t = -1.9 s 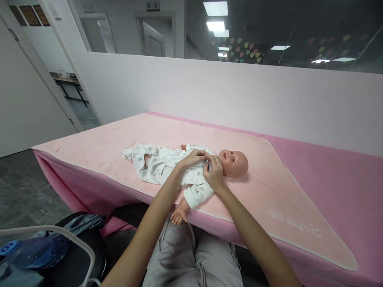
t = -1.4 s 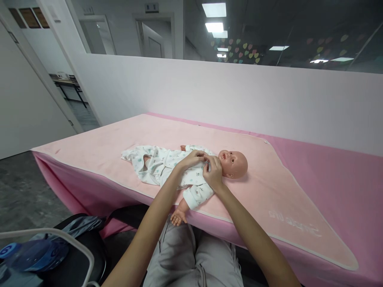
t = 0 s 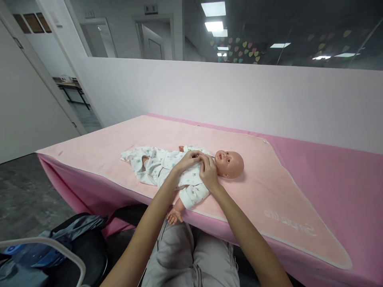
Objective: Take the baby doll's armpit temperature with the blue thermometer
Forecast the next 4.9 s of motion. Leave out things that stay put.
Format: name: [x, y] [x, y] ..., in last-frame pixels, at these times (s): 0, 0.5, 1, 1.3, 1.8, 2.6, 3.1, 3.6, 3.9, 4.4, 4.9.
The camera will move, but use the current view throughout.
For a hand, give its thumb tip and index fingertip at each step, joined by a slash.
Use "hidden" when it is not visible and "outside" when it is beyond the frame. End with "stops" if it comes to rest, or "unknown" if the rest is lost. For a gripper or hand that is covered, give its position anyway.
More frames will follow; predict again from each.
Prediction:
left hand: [202, 159]/[207, 158] [203, 158]/[206, 156] [204, 157]/[206, 153] [203, 158]/[206, 154] [203, 158]/[203, 155] [203, 158]/[204, 155] [203, 158]/[203, 155] [203, 158]/[203, 155] [203, 158]/[203, 154] [203, 159]/[203, 155] [188, 162]/[191, 163]
right hand: [204, 163]/[199, 155] [205, 162]/[199, 154] [203, 161]/[201, 159] [202, 161]/[201, 162] [205, 163]/[200, 161] [204, 163]/[201, 162] [203, 163]/[200, 162] [203, 162]/[200, 162] [202, 162]/[201, 161] [204, 161]/[201, 159] [204, 164]/[198, 161]

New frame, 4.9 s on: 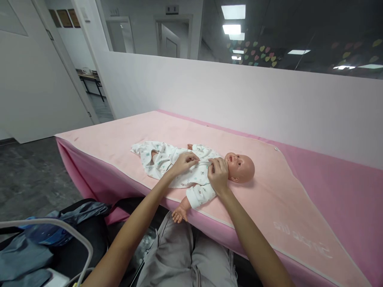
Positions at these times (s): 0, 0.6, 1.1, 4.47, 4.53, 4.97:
blue thermometer: hidden [233, 197] [233, 197] [224, 158] [221, 160] hidden
left hand: [198, 160]/[200, 162] [198, 162]/[199, 163] [199, 165]/[200, 163] [217, 166]/[217, 162] [216, 161]/[215, 161] [210, 149]/[211, 151]
right hand: [214, 165]/[208, 161] [201, 167]/[197, 165] [204, 167]/[198, 166] [233, 160]/[233, 161] [229, 161]/[229, 162] [215, 153]/[213, 156]

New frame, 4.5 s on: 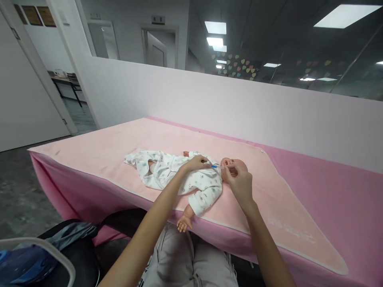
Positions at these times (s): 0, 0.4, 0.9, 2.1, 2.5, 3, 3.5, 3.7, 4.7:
left hand: [214, 167]/[213, 167] [208, 156]/[208, 157] [202, 149]/[199, 151] [201, 154]/[194, 159] stops
right hand: [227, 167]/[227, 168] [211, 160]/[210, 162] [210, 161]/[207, 164] [245, 159]/[235, 161] [247, 160]/[239, 161] [244, 160]/[241, 157] [244, 160]/[236, 162] [244, 160]/[236, 160] unknown

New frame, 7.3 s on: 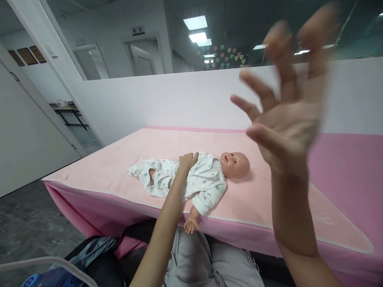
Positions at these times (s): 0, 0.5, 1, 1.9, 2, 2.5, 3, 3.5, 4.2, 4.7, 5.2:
right hand: [268, 119]/[255, 112] [237, 150]/[232, 156] [246, 150]/[232, 156] [243, 153]/[232, 156] [243, 153]/[232, 156] [243, 153]/[231, 156] [249, 149]/[241, 150] [239, 152]/[234, 153] stops

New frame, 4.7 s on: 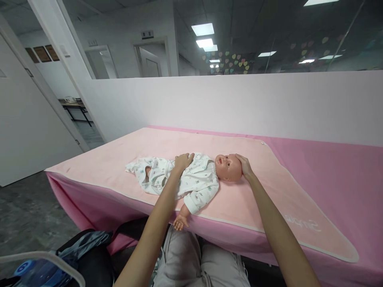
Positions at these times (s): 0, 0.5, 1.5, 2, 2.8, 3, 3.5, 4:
left hand: [194, 154]/[190, 160] [193, 154]/[190, 160] [193, 154]/[191, 161] [193, 154]/[191, 161] [205, 172]/[208, 164] [200, 160]/[201, 160] [196, 154]/[197, 160] [200, 158]/[200, 164]
right hand: [234, 155]/[231, 156] [234, 155]/[230, 157] [234, 155]/[230, 158] [234, 155]/[230, 158] [235, 154]/[230, 158] [235, 153]/[234, 154] [200, 161]/[201, 165] [224, 149]/[221, 150]

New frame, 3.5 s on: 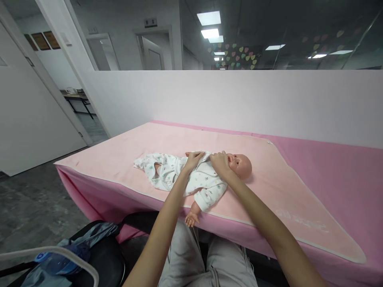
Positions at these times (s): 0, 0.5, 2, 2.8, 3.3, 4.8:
blue thermometer: hidden [223, 154] [246, 198] [240, 190] [237, 185] [237, 185]
left hand: [205, 152]/[205, 158] [209, 156]/[209, 162] [214, 165]/[215, 164] [212, 163]/[214, 164] [212, 163]/[213, 163] [211, 163]/[213, 158]
right hand: [209, 159]/[209, 163] [236, 149]/[232, 149] [250, 207]/[251, 207] [215, 165]/[209, 164] [216, 165]/[211, 165] [216, 166]/[212, 166]

